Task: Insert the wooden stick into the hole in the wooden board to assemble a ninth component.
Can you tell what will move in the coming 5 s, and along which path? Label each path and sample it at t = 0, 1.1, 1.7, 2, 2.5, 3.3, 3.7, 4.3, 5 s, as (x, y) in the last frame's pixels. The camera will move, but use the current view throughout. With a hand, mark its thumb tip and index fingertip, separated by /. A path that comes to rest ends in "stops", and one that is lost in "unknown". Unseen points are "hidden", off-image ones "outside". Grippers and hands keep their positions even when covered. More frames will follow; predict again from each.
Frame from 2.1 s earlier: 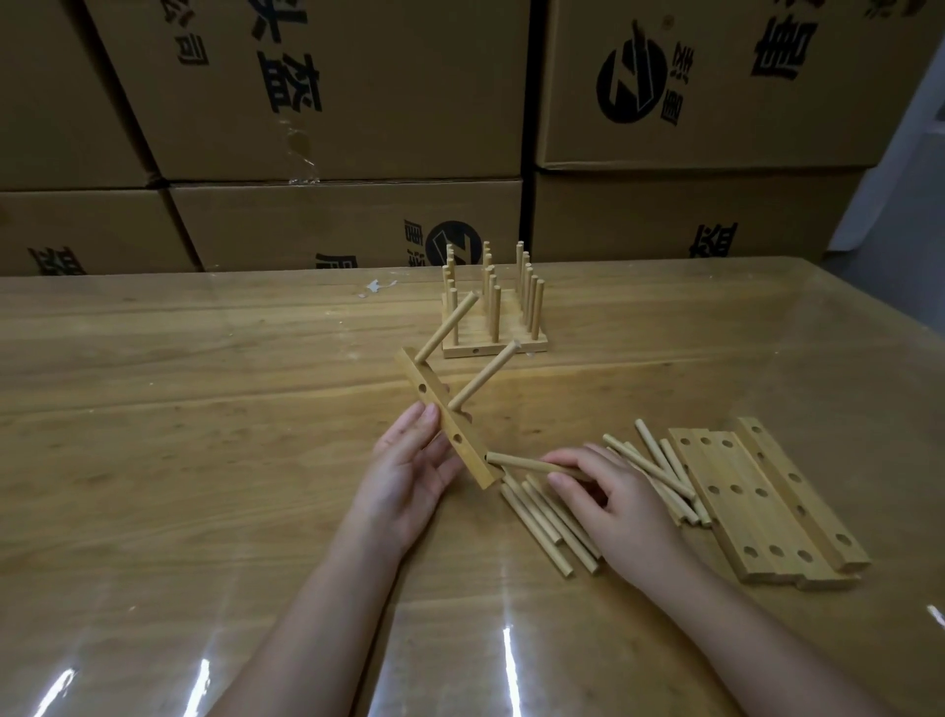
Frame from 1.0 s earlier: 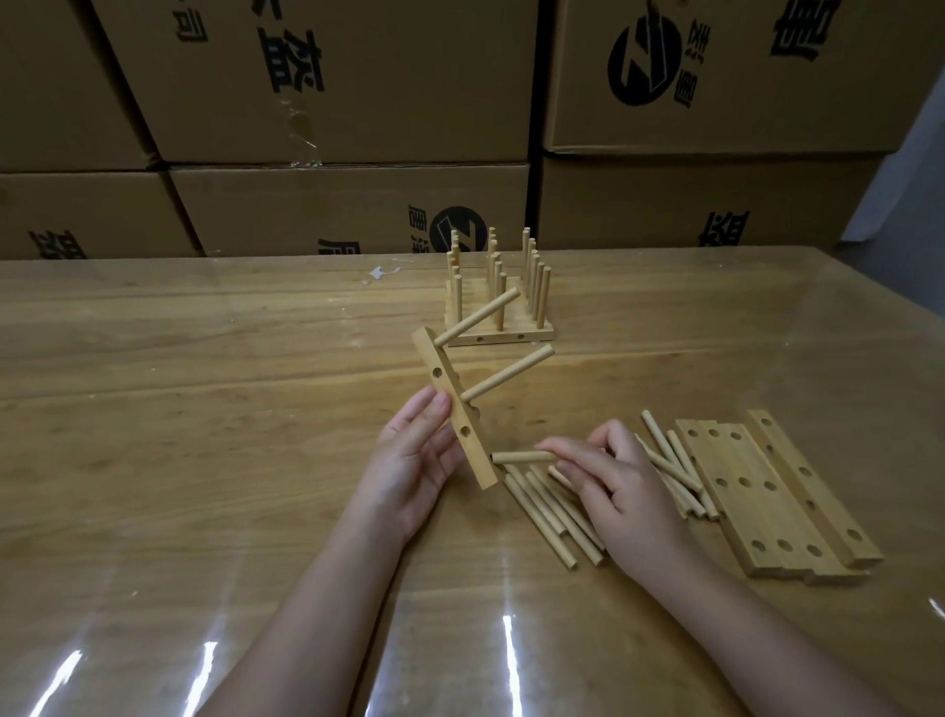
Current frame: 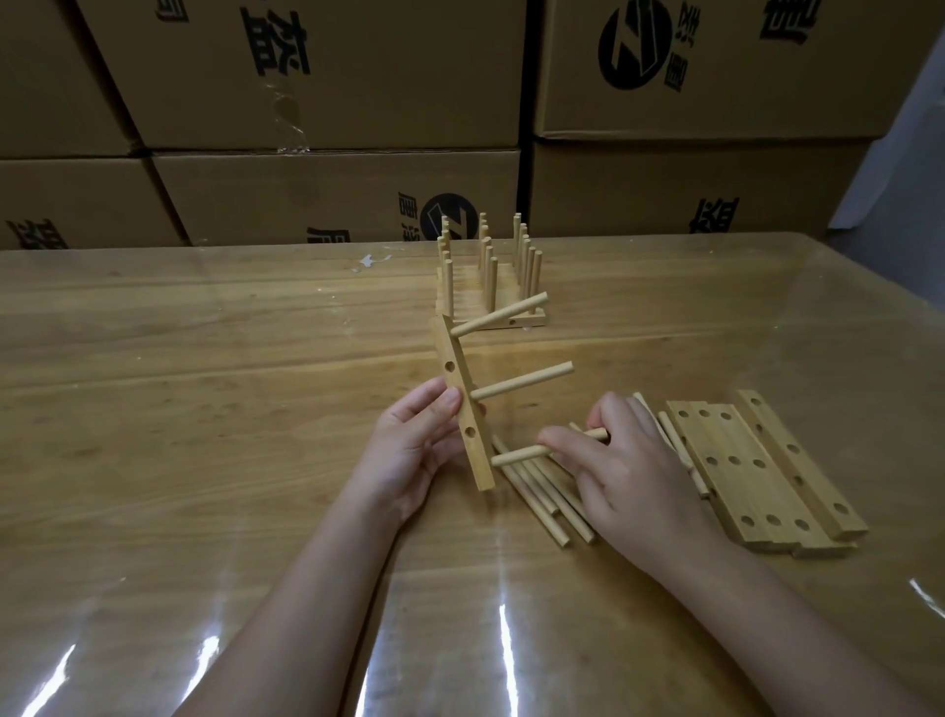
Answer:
wooden board with two pegs already fitted: (464, 402) (459, 398) (425, 395) (434, 399) (433, 399) (437, 398) (436, 400) (440, 400) (444, 401)
round wooden stick: (548, 448) (543, 437) (487, 460) (491, 460) (485, 462) (496, 459) (491, 469) stops
left hand: (458, 398)/(474, 384) (454, 393)/(466, 379) (421, 375)/(439, 383) (435, 381)/(453, 383) (435, 380)/(451, 384) (438, 381)/(456, 384) (437, 381)/(455, 384) (448, 385)/(462, 384) (449, 386)/(461, 388)
right hand: (579, 463)/(541, 444) (590, 429)/(578, 412) (524, 476)/(516, 462) (532, 466)/(520, 452) (525, 472)/(517, 461) (519, 471)/(515, 453) (508, 479)/(507, 472) (503, 481)/(504, 480) (503, 474)/(497, 475)

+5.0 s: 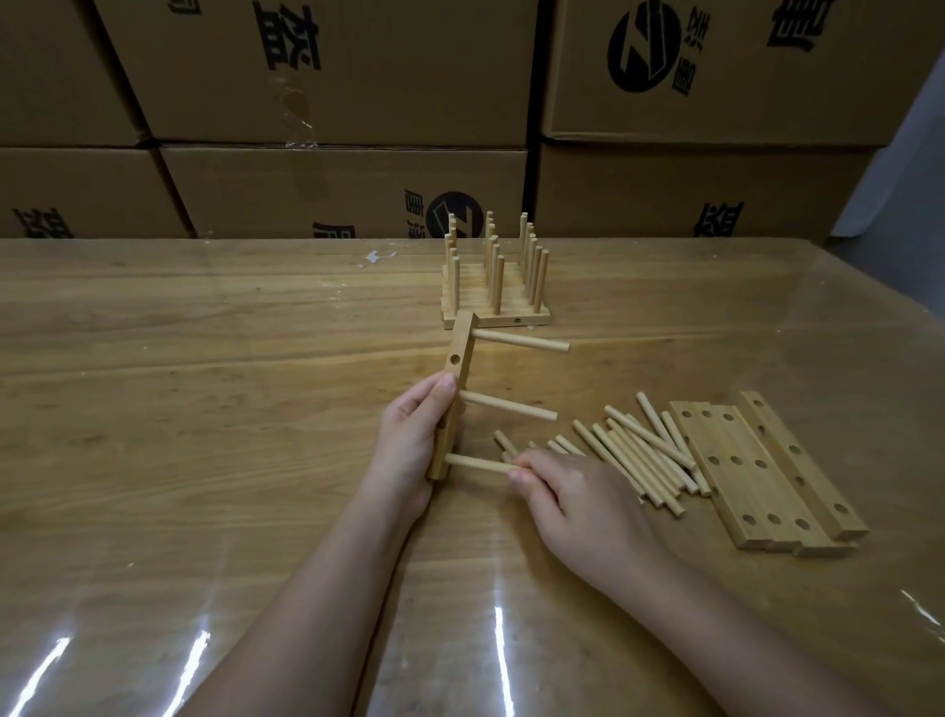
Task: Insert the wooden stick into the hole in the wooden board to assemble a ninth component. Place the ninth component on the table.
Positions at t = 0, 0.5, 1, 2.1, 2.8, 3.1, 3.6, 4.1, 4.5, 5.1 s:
wooden board with two pegs already fitted: (450, 395) (455, 381) (496, 408) (539, 408) (521, 394) (506, 366) (494, 334) (501, 327) stops
round wooden stick: (499, 467) (530, 340) (579, 366) (610, 349) (588, 350) (556, 324) (538, 293) stops
left hand: (456, 381)/(468, 383) (452, 388)/(439, 382) (492, 415)/(487, 386) (465, 391)/(472, 370) (457, 393)/(459, 369) (456, 371)/(450, 351) (451, 342)/(438, 329) (483, 330)/(440, 337) (474, 328)/(437, 333) (459, 324)/(437, 323)
right hand: (508, 468)/(502, 469) (539, 447)/(548, 411) (566, 424)/(564, 407) (614, 404)/(605, 385) (623, 397)/(619, 376) (608, 402)/(590, 398) (615, 398)/(585, 408) (626, 393)/(586, 405) (625, 395)/(587, 407) (605, 398)/(583, 413)

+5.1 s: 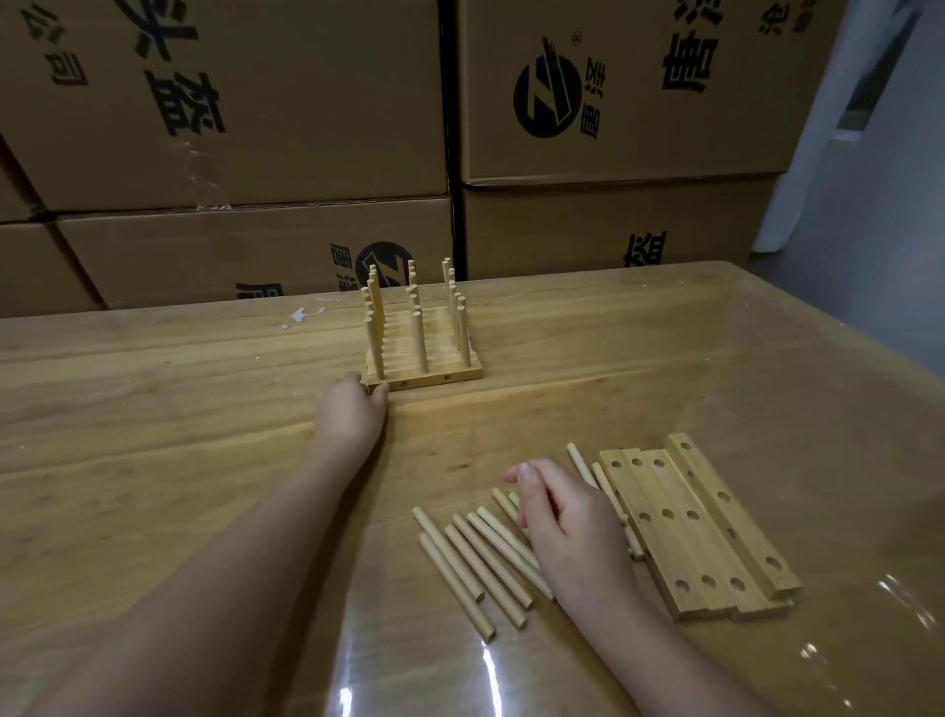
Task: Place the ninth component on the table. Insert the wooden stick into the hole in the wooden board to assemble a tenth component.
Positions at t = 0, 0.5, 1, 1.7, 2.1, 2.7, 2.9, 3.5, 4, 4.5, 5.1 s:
narrow wooden board with holes: (731, 512) (731, 512) (641, 525) (483, 548) (442, 556) (330, 507) (317, 501) (330, 504) stops
round wooden stick: hidden hidden (569, 504) (569, 504) (569, 504) (569, 504) (569, 504) (569, 504) (569, 504) (563, 501) (537, 460)
left hand: (382, 384)/(361, 384) (385, 497)/(410, 482) (400, 508)/(414, 502) (457, 525)/(462, 517) (435, 508)/(448, 517) (328, 452)/(373, 462) (317, 449)/(362, 454) (329, 449)/(373, 460) (329, 448)/(375, 458) (328, 451)/(376, 455) (335, 452)/(382, 458)
right hand: (518, 466)/(500, 483) (542, 472)/(527, 459) (700, 484)/(692, 447) (470, 519)/(493, 455) (446, 549)/(451, 475) (432, 563)/(417, 542) (437, 559)/(422, 549) (454, 564)/(436, 554) (568, 487)/(546, 438) (547, 497)/(544, 473) (550, 456)/(537, 444)

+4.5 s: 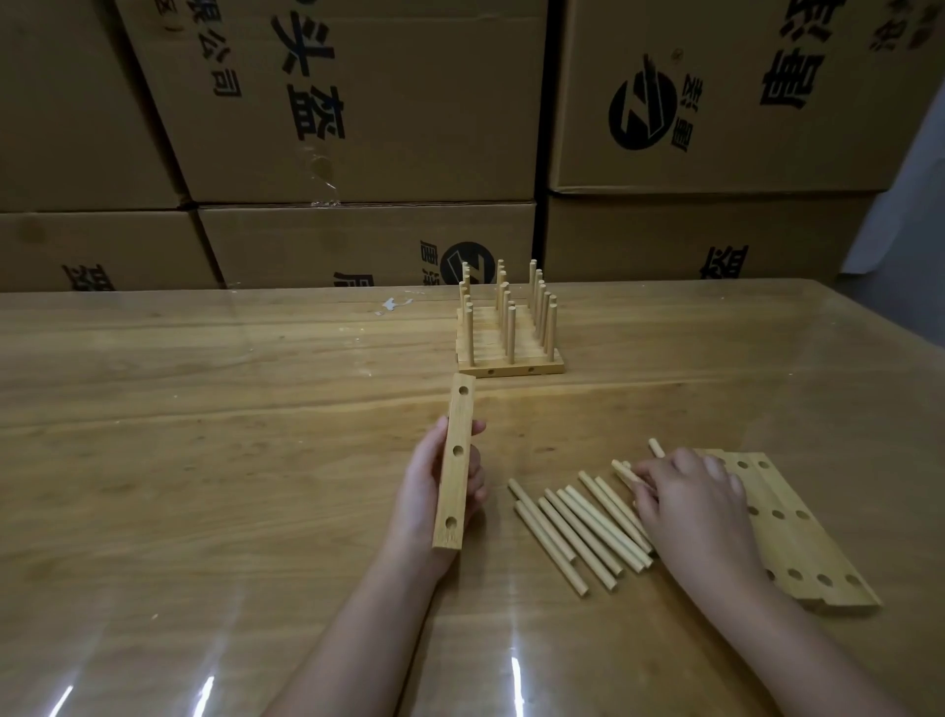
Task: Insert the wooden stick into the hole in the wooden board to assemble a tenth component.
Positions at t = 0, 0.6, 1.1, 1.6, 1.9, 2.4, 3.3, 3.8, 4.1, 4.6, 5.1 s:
narrow wooden board with holes: (455, 461) (458, 463) (465, 460) (469, 461) (478, 469) (513, 489) (520, 493) (525, 488) (527, 488) stops
round wooden stick: (650, 488) (643, 440) (615, 444) (616, 447) (609, 440) (598, 452) (600, 462) (602, 464) (605, 467) (607, 471) (609, 475)
left hand: (450, 418)/(489, 426) (454, 420)/(493, 429) (459, 421)/(500, 427) (463, 423)/(503, 431) (472, 426)/(509, 437) (516, 446)/(538, 428) (531, 457)/(548, 421) (543, 460)/(551, 413) (546, 463)/(552, 416) (552, 469)/(555, 418) (553, 470)/(558, 419)
right hand: (634, 483)/(630, 462) (654, 439)/(640, 428) (622, 461)/(618, 438) (627, 461)/(616, 445) (622, 455)/(604, 438) (605, 467)/(573, 457) (606, 472)/(588, 448) (607, 475)/(589, 450) (610, 477)/(594, 455) (608, 482)/(595, 461) (607, 481)/(584, 480)

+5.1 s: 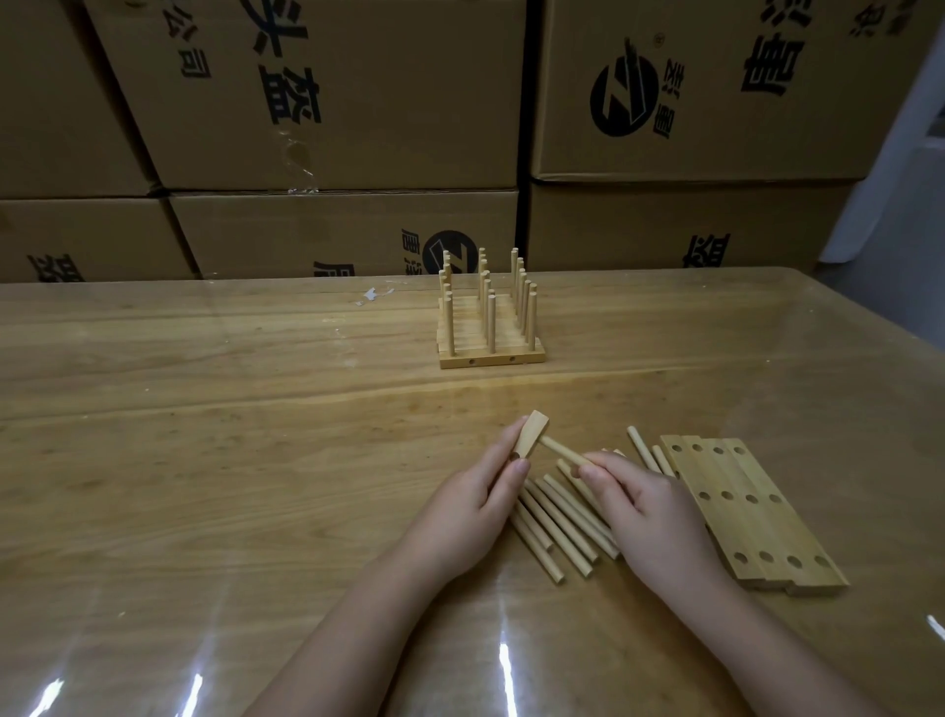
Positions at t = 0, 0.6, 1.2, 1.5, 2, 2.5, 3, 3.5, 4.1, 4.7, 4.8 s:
narrow wooden board with holes: (503, 482) (505, 483) (509, 481) (515, 487) (523, 493) (450, 455) (449, 451) (451, 459) (482, 478) stops
round wooden stick: (585, 463) (587, 465) (589, 469) (594, 480) (595, 491) (490, 367) (482, 360) (500, 372) (564, 416) (552, 408) (559, 413)
round wooden stick: (532, 541) (532, 541) (532, 541) (532, 541) (532, 541) (532, 541) (523, 538) (582, 474) (555, 492) (550, 508) (547, 514)
left hand: (529, 459)/(535, 408) (532, 463)/(538, 411) (534, 461)/(542, 415) (539, 473)/(555, 428) (545, 493)/(564, 438) (443, 417)/(479, 430) (441, 412)/(477, 429) (448, 415)/(481, 440) (494, 428)/(521, 454) stops
right hand: (584, 469)/(560, 468) (587, 461)/(564, 479) (576, 464)/(561, 445) (574, 464)/(563, 461) (582, 468)/(567, 507) (587, 464)/(581, 452) (507, 556)/(500, 516) (555, 481)/(546, 473) (539, 502)/(527, 485) (526, 520)/(517, 500) (523, 527)/(513, 505)

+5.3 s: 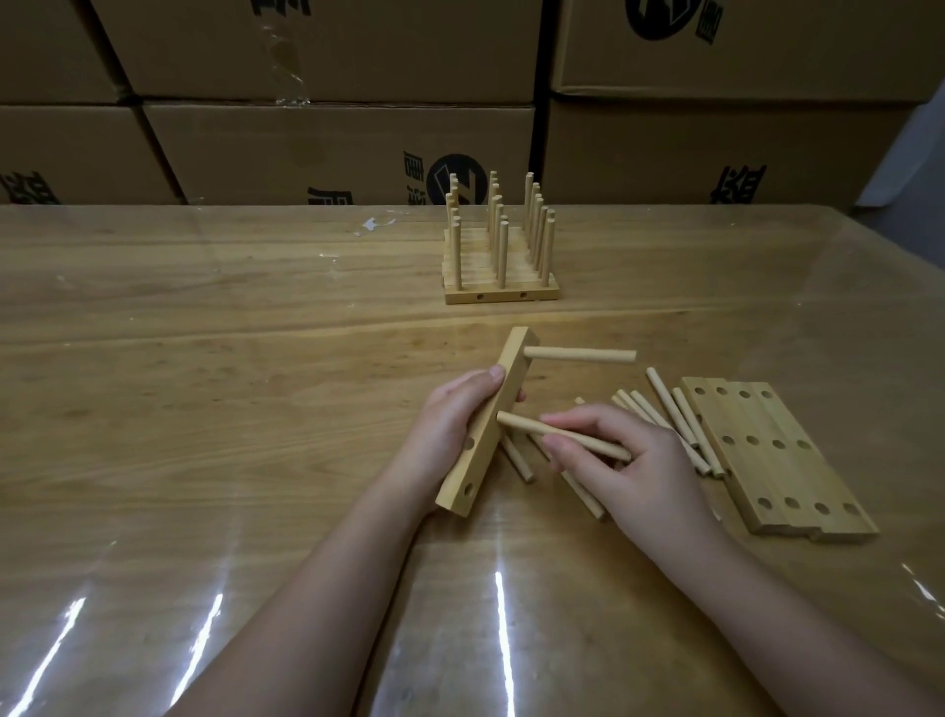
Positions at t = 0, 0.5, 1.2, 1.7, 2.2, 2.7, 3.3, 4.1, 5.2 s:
narrow wooden board with holes: (486, 420) (490, 428) (495, 433) (501, 428) (503, 435) (506, 439) (488, 413) (410, 383) (448, 392)
round wooden stick: (580, 353) (586, 379) (592, 384) (587, 370) (594, 383) (599, 393) (551, 326) (382, 295) (447, 281)
round wooden stick: (564, 436) (563, 449) (566, 457) (568, 441) (570, 456) (576, 464) (552, 399) (380, 326) (453, 335)
round wooden stick: (511, 451) (511, 451) (511, 451) (511, 451) (511, 451) (511, 451) (511, 451) (508, 471) (580, 429)
left hand: (511, 368)/(531, 397) (511, 372)/(517, 408) (518, 381)/(522, 416) (515, 366)/(520, 407) (524, 375)/(521, 414) (533, 379)/(521, 418) (483, 351)/(514, 375) (415, 350)/(433, 361) (429, 336)/(475, 364)
right hand: (545, 441)/(533, 424) (545, 450)/(535, 443) (542, 453)/(523, 467) (550, 442)/(549, 430) (531, 445)/(553, 463) (537, 437)/(552, 470) (613, 390)/(595, 359) (528, 494)/(530, 482) (571, 420)/(556, 414)

